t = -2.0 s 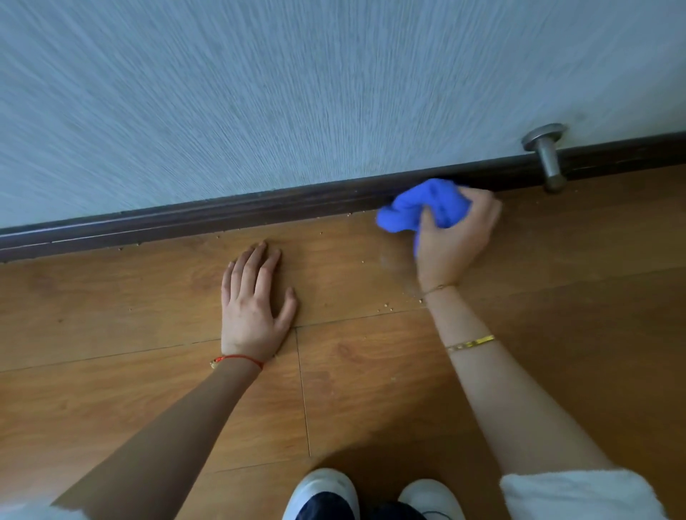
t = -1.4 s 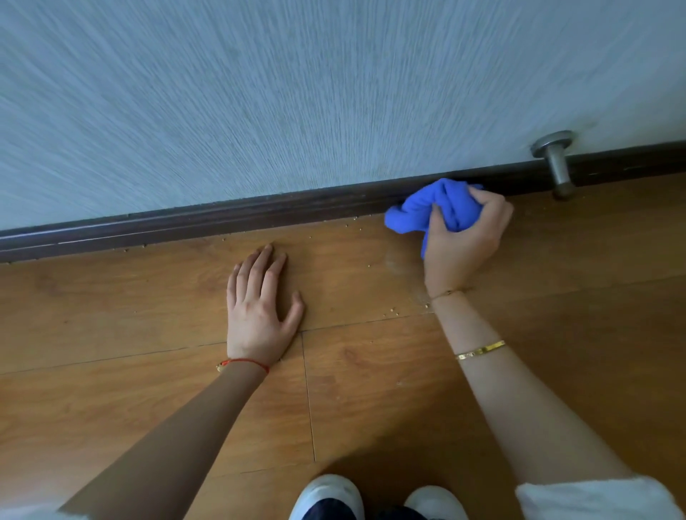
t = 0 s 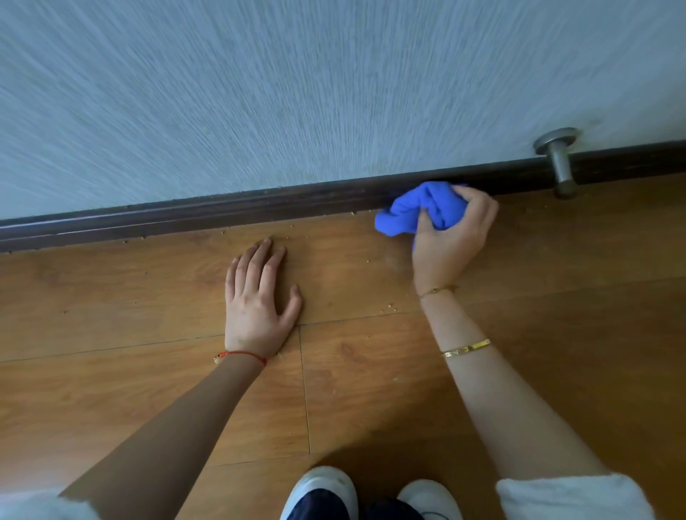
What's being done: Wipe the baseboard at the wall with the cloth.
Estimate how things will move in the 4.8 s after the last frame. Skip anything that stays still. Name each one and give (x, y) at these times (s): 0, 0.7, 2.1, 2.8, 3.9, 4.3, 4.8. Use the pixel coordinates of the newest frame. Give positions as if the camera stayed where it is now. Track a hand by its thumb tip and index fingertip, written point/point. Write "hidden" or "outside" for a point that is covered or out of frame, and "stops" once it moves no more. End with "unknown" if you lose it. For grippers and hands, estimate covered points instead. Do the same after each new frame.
blue cloth: (423, 208) (369, 212) (392, 210) (373, 214) (636, 227) (648, 205) (591, 194)
left hand: (291, 282)/(277, 249) (292, 282)/(277, 249) (292, 283)/(277, 250) (292, 285)/(278, 251) (487, 263)/(476, 232) (520, 268)/(500, 229) (520, 255)/(505, 224)
right hand: (428, 218)/(449, 197) (386, 222)/(393, 197) (401, 216)/(417, 192) (388, 224)/(398, 197) (649, 228)/(681, 202) (660, 208)/outside (596, 198)/(624, 176)

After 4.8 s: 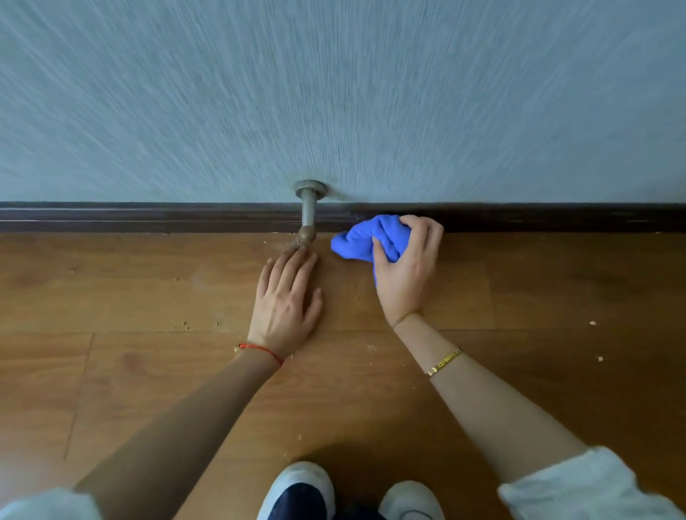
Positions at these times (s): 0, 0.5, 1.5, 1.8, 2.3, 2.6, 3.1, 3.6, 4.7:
blue cloth: (374, 238) (422, 234) (384, 234) (411, 233) (408, 233) (340, 234) (383, 236) (386, 236) (484, 236)
left hand: (314, 288)/(310, 257) (314, 289)/(311, 257) (312, 288)/(311, 258) (309, 288)/(309, 258) (310, 288)/(310, 258) (309, 288)/(308, 258) (311, 288)/(309, 258) (314, 290)/(310, 260) (375, 287)/(372, 254)
right hand: (381, 242)/(400, 225) (429, 240)/(444, 227) (394, 241)/(406, 221) (415, 235)/(435, 223) (412, 238)/(434, 227) (351, 239)/(364, 220) (395, 241)/(409, 222) (404, 240)/(414, 219) (493, 242)/(514, 225)

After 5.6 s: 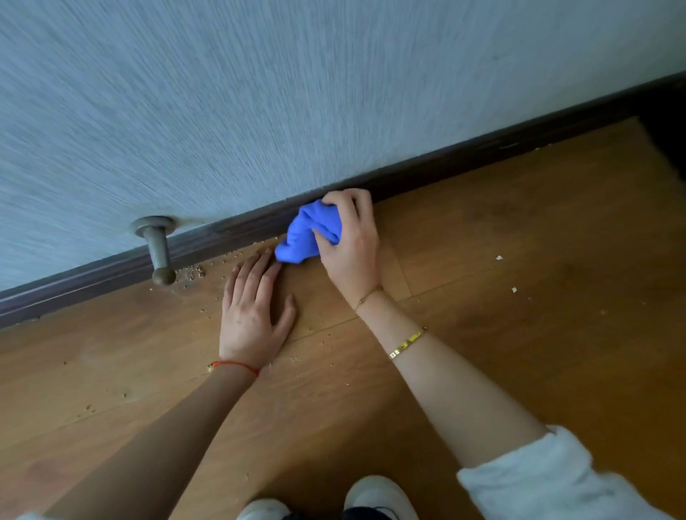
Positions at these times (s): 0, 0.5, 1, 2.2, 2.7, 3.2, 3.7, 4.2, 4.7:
blue cloth: (311, 229) (345, 216) (387, 201) (334, 225) (342, 219) (334, 225) (495, 231) (576, 191) (590, 151)
left hand: (286, 291)/(274, 258) (287, 291)/(275, 257) (287, 290)/(276, 259) (285, 291)/(274, 259) (285, 290)/(274, 259) (287, 290)/(276, 259) (330, 280)/(328, 246) (420, 235)/(412, 203) (461, 236)/(447, 202)
right hand: (329, 231)/(328, 206) (350, 217)/(374, 196) (359, 195)/(411, 192) (332, 230)/(352, 216) (344, 225)/(365, 210) (331, 236)/(347, 215) (479, 229)/(526, 202) (561, 195)/(603, 165) (583, 153)/(615, 129)

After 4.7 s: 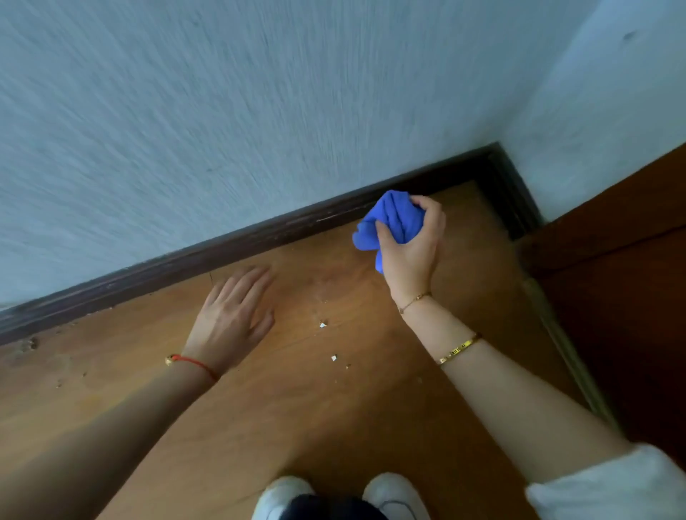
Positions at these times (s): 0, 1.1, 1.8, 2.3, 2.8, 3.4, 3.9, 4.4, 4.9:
blue cloth: (389, 222) (312, 238) (308, 236) (303, 237) (293, 239) (271, 247) (304, 240) (386, 213) (413, 203)
left hand: (270, 306)/(267, 270) (280, 302)/(278, 273) (239, 315)/(230, 284) (240, 315)/(232, 284) (240, 315)/(232, 284) (239, 316)/(230, 285) (254, 305)/(246, 275) (327, 275)/(322, 244) (326, 276)/(321, 244)
right hand: (382, 224)/(409, 202) (315, 244)/(329, 226) (306, 243)/(323, 228) (300, 245)/(316, 230) (291, 246)/(303, 225) (275, 250)/(287, 229) (305, 245)/(318, 225) (383, 220)/(401, 204) (408, 211)/(427, 195)

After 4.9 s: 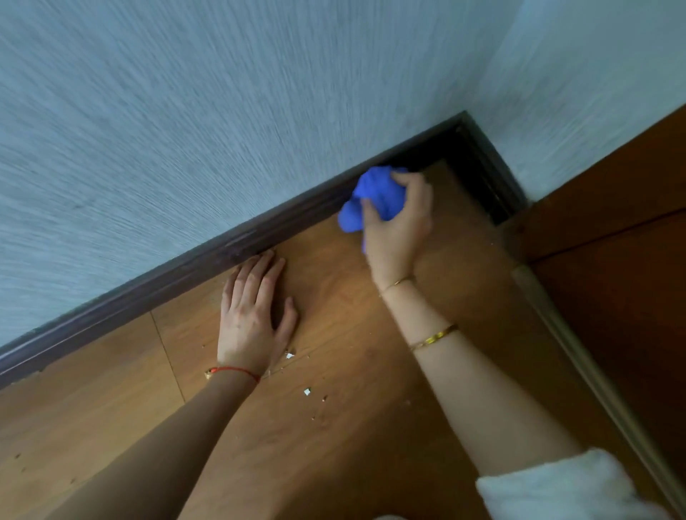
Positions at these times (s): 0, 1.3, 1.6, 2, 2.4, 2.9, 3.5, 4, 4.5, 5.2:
blue cloth: (374, 197) (384, 195) (331, 222) (376, 196) (414, 176) (424, 168) (334, 214) (275, 246) (235, 263) (165, 304)
left hand: (287, 296)/(277, 260) (286, 296)/(277, 260) (287, 295)/(277, 260) (286, 295)/(277, 259) (287, 295)/(278, 260) (286, 295)/(276, 259) (232, 334)/(215, 297) (213, 349)/(196, 313) (214, 348)/(196, 313) (153, 396)/(131, 362)
right hand: (370, 208)/(390, 187) (380, 198)/(400, 174) (332, 228)/(344, 203) (370, 201)/(391, 182) (400, 179)/(430, 161) (416, 172)/(443, 157) (327, 220)/(346, 200) (273, 253)/(290, 233) (232, 270)/(246, 246) (167, 314)/(173, 288)

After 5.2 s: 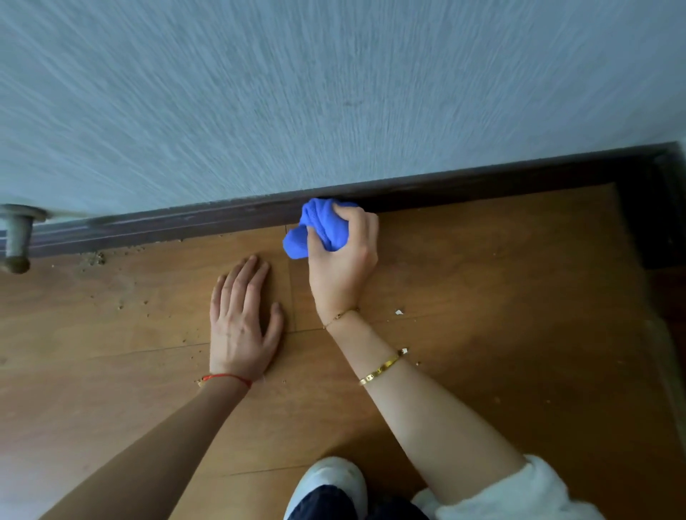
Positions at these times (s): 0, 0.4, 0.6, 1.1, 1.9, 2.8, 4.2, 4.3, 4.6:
blue cloth: (318, 225) (343, 222) (331, 226) (355, 221) (387, 216) (443, 208) (462, 211) (477, 210) (470, 209)
left hand: (272, 301)/(261, 265) (274, 299)/(262, 263) (273, 299)/(262, 263) (273, 299)/(262, 264) (274, 299)/(264, 264) (274, 301)/(263, 265) (370, 268)/(366, 232) stops
right hand: (315, 235)/(332, 214) (338, 228)/(358, 214) (333, 231)/(352, 214) (357, 226)/(379, 209) (382, 222)/(405, 206) (436, 210)/(463, 199) (456, 217)/(480, 199) (477, 213)/(502, 196) (467, 215)/(491, 198)

